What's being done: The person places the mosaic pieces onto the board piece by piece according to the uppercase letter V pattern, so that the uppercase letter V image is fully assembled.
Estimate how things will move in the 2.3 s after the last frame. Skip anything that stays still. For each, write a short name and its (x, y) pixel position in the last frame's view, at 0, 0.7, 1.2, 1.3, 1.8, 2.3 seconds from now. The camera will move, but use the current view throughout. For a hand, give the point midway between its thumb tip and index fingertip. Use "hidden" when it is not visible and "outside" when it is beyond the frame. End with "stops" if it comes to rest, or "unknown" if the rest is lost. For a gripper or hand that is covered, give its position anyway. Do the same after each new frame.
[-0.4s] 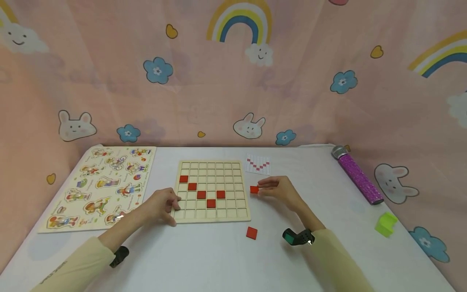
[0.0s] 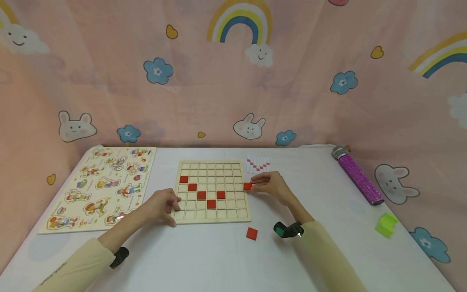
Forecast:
red square mosaic tile: (247, 186) (235, 186) (230, 187) stops
right hand: (258, 184) (245, 183) (240, 182) (240, 183) (259, 197) (260, 229)

